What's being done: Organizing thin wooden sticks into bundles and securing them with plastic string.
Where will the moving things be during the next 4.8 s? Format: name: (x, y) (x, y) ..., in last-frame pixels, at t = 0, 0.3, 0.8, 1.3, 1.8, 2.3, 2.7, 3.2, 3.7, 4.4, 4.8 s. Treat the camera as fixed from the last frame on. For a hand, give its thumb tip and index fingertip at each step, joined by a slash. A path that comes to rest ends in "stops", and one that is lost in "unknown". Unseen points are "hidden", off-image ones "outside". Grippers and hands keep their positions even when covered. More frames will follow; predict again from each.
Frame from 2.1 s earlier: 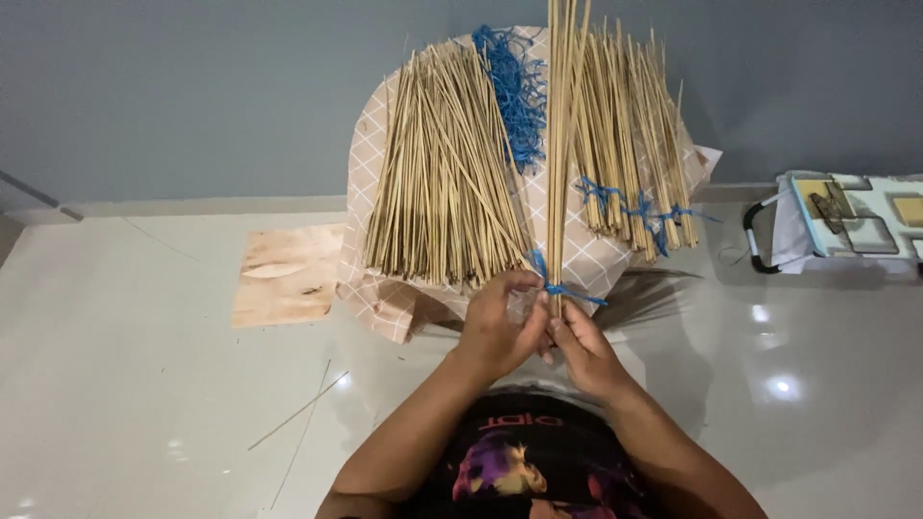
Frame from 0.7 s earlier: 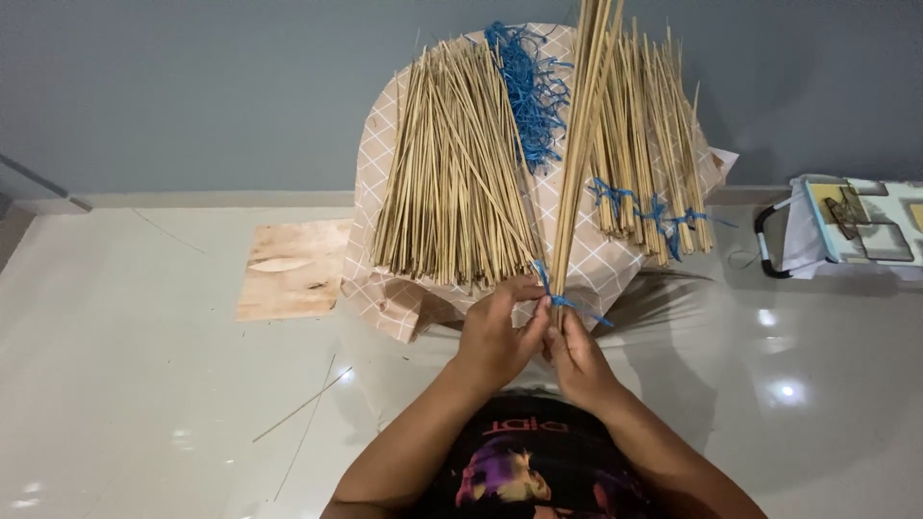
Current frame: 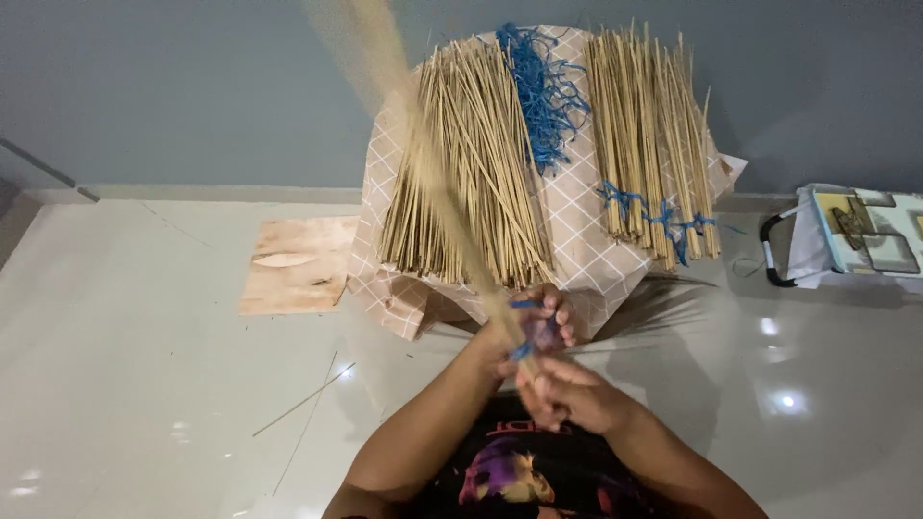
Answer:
bundle of thin wooden sticks: (440, 195) (355, 264) (601, 107) (547, 118) (502, 171) (517, 170) hidden hidden hidden hidden hidden
blue plastic string: (522, 329) (518, 334) (462, 379) (459, 380) (462, 384) (547, 246) hidden hidden hidden hidden hidden
bundle of thin wooden sticks: hidden hidden hidden hidden hidden hidden (612, 136) (604, 137) (548, 168) (630, 125) (672, 126)
blue plastic string: hidden hidden hidden hidden hidden hidden (616, 197) (611, 194) (531, 249) (559, 257) (554, 261)
left hand: (552, 310)/(544, 309) (498, 311)/(496, 313) (477, 351)/(475, 345) (481, 353)/(479, 346) (482, 353)/(480, 346) (517, 239)/(526, 228) (559, 153)/(576, 127) (609, 206)/(594, 219) (531, 269)/(525, 253) (553, 272)/(551, 246) (552, 270)/(554, 250)
right hand: (542, 382)/(521, 389) (544, 413)/(521, 411) (598, 225)/(583, 224) (571, 239)/(572, 209) (549, 267)/(554, 239) (607, 275)/(601, 261) (648, 292)/(642, 278) (641, 291)/(633, 283) (614, 292)/(605, 283) (566, 217)/(568, 192) (561, 229)/(566, 193)

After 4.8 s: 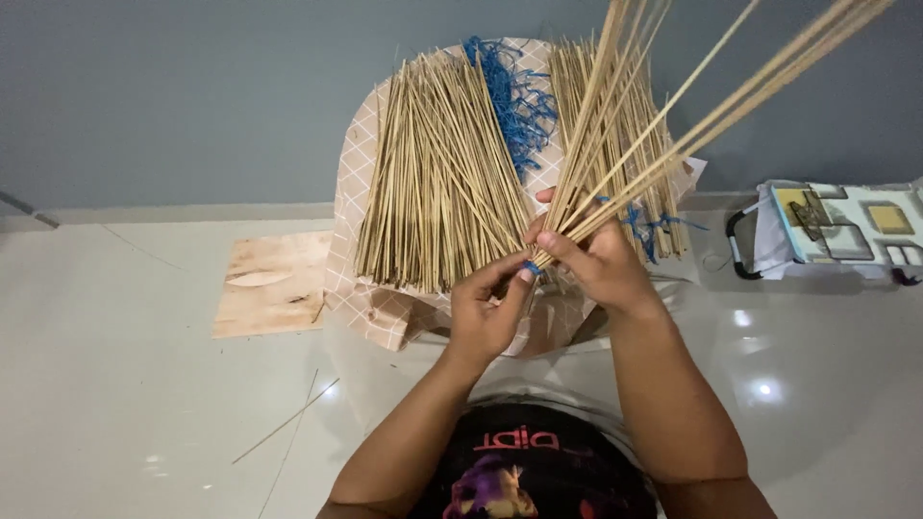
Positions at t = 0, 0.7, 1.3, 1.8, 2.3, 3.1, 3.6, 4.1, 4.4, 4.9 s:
bundle of thin wooden sticks: (635, 133) (607, 167) (585, 187) (646, 164) (486, 127) (471, 168) hidden hidden hidden hidden
blue plastic string: (531, 268) (553, 280) (547, 286) (417, 285) (424, 330) (434, 329) hidden hidden hidden hidden
blue plastic string: hidden hidden hidden hidden hidden hidden hidden (578, 202) (585, 202) (565, 176)
left hand: (529, 277)/(531, 257) (555, 304)/(552, 283) (541, 295)/(538, 298) (414, 277)/(412, 277) (410, 304)/(408, 299) (425, 306)/(425, 305) (487, 230)/(483, 241) (543, 150)/(541, 149) (579, 191)/(565, 195) (576, 157)/(556, 138)
right hand: (535, 236)/(539, 201) (553, 226)/(557, 223) (552, 240)/(551, 227) (607, 195)/(602, 188) (494, 177)/(504, 174) (475, 214)/(478, 190) (666, 335)/(661, 327) (708, 345)/(702, 335) (706, 341)/(699, 332) (683, 340)/(677, 332)

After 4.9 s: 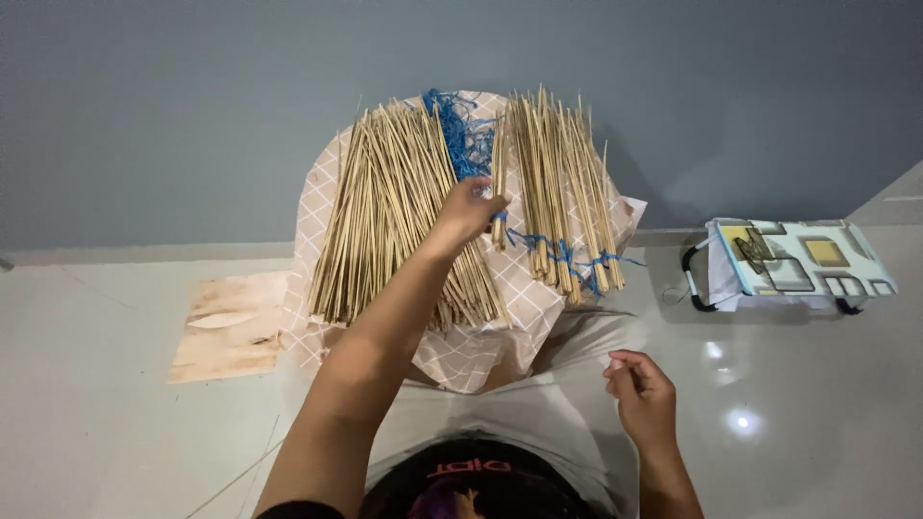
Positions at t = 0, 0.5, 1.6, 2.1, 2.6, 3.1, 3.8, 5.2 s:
bundle of thin wooden sticks: (499, 176) (434, 204) (463, 203) (434, 193) (443, 185) (470, 186) (444, 192) (359, 202)
blue plastic string: (499, 218) (459, 300) (472, 322) (476, 327) (478, 336) (483, 335) (472, 346) (444, 371)
left hand: (506, 200)/(490, 183) (446, 265)/(454, 238) (451, 319)/(447, 318) (456, 332)/(453, 325) (463, 334)/(456, 329) (467, 334)/(460, 329) (454, 330)/(459, 336) (429, 312)/(440, 337)
right hand: (617, 368)/(611, 360) (541, 337)/(520, 335) (462, 340)/(454, 345) (469, 337)/(456, 358) (466, 347)/(449, 358) (471, 352)/(460, 329) (466, 354)/(455, 358) (450, 371)/(439, 357)

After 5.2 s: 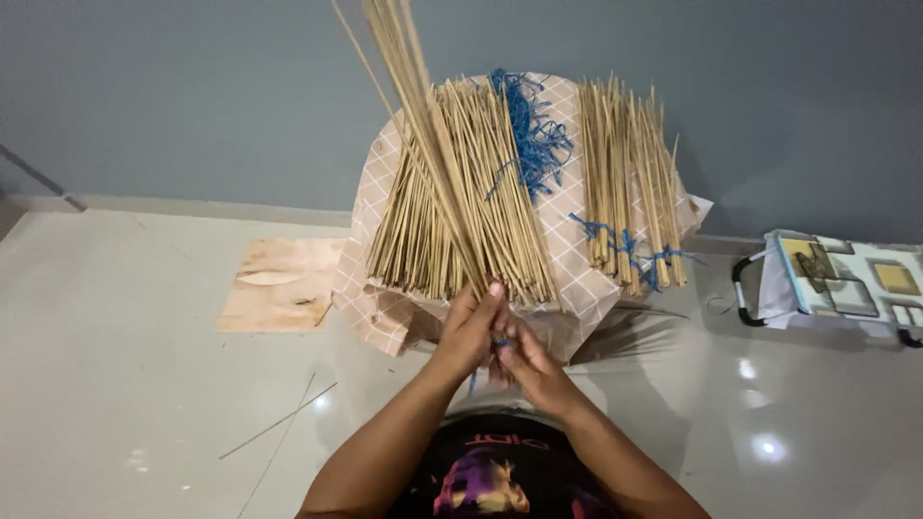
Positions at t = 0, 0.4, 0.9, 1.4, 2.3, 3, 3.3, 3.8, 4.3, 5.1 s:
bundle of thin wooden sticks: (436, 166) (395, 179) (434, 137) (470, 179) (423, 182) hidden hidden hidden hidden hidden
blue plastic string: (499, 343) (497, 377) (536, 361) (536, 374) (540, 371) (539, 370) (540, 372) (540, 370) (563, 299) hidden
left hand: (493, 282)/(502, 309) (449, 269)/(475, 306) (437, 191)/(425, 182) (456, 221)/(453, 221) (431, 221)/(417, 218) (395, 209)/(375, 215) (405, 208)/(397, 215) (392, 198)/(389, 205) (393, 190)/(375, 180) (409, 182)/(376, 172)
right hand: (505, 343)/(494, 329) (511, 347)/(503, 376) (546, 346)/(543, 359) (537, 346)/(536, 364) (540, 345)/(538, 364) (540, 344)/(538, 363) (540, 345)/(539, 362) (540, 344)/(539, 361) (566, 257)/(562, 284) (591, 273)/(594, 261)

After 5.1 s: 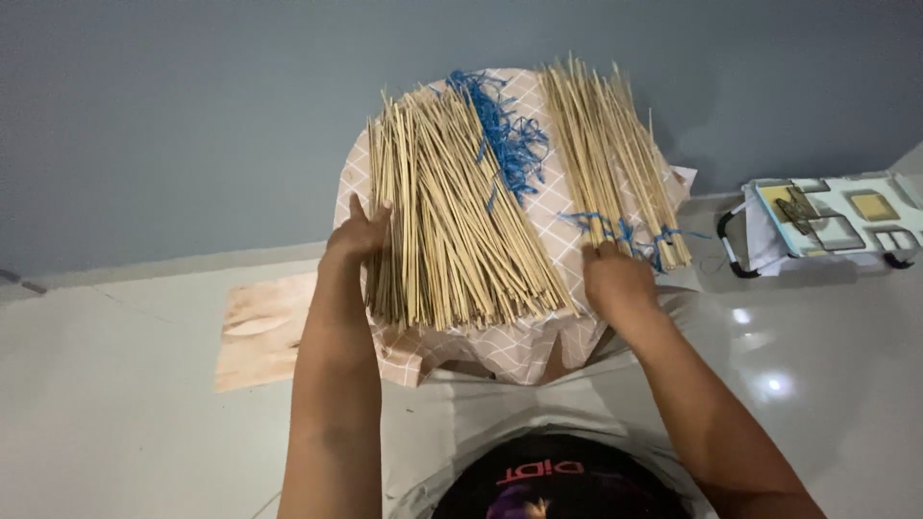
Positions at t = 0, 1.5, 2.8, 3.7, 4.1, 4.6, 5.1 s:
bundle of thin wooden sticks: (588, 166) (590, 186) (597, 217) (558, 181) (533, 172) (533, 162) (542, 162)
blue plastic string: hidden hidden (612, 283) (588, 277) (544, 288) (551, 288) (550, 294)
tied bundle of thin wooden sticks: (571, 166) (568, 196) (571, 215) stops
left hand: (387, 205)/(351, 200) (385, 205)/(349, 204) (389, 207)/(349, 205) (476, 261)/(469, 246) (543, 302)/(535, 279) (554, 302)/(506, 251) (535, 307)/(517, 257)
right hand: (590, 268)/(590, 254) (581, 307)/(574, 290) (629, 320)/(625, 280) (595, 298)/(588, 255) (545, 313)/(551, 267) (554, 307)/(546, 292) (542, 322)/(536, 304)

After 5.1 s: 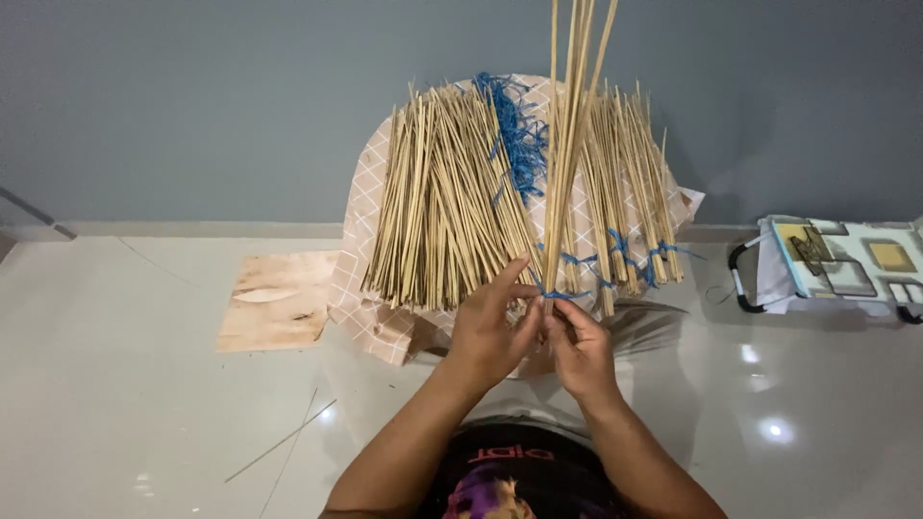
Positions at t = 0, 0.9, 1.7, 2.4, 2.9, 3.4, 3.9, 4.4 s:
bundle of thin wooden sticks: (562, 166) (563, 188) (553, 195) (449, 205) (434, 211) (372, 170) (386, 190) (389, 193)
blue plastic string: (555, 296) (559, 302) (540, 309) (526, 337) (555, 326) (691, 312) (700, 322) (687, 323)
left hand: (537, 305)/(525, 254) (545, 303)/(541, 298) (520, 292)/(527, 290) (522, 290)/(527, 262) (497, 282)/(516, 311) (390, 200)/(395, 204) (380, 224)/(362, 231) (373, 231)/(369, 229)
right hand: (545, 323)/(541, 306) (548, 332)/(551, 308) (549, 335)/(533, 316) (526, 343)/(516, 354) (535, 339)/(510, 322) (715, 310)/(686, 301) (724, 327)/(697, 322) (712, 327)/(684, 321)

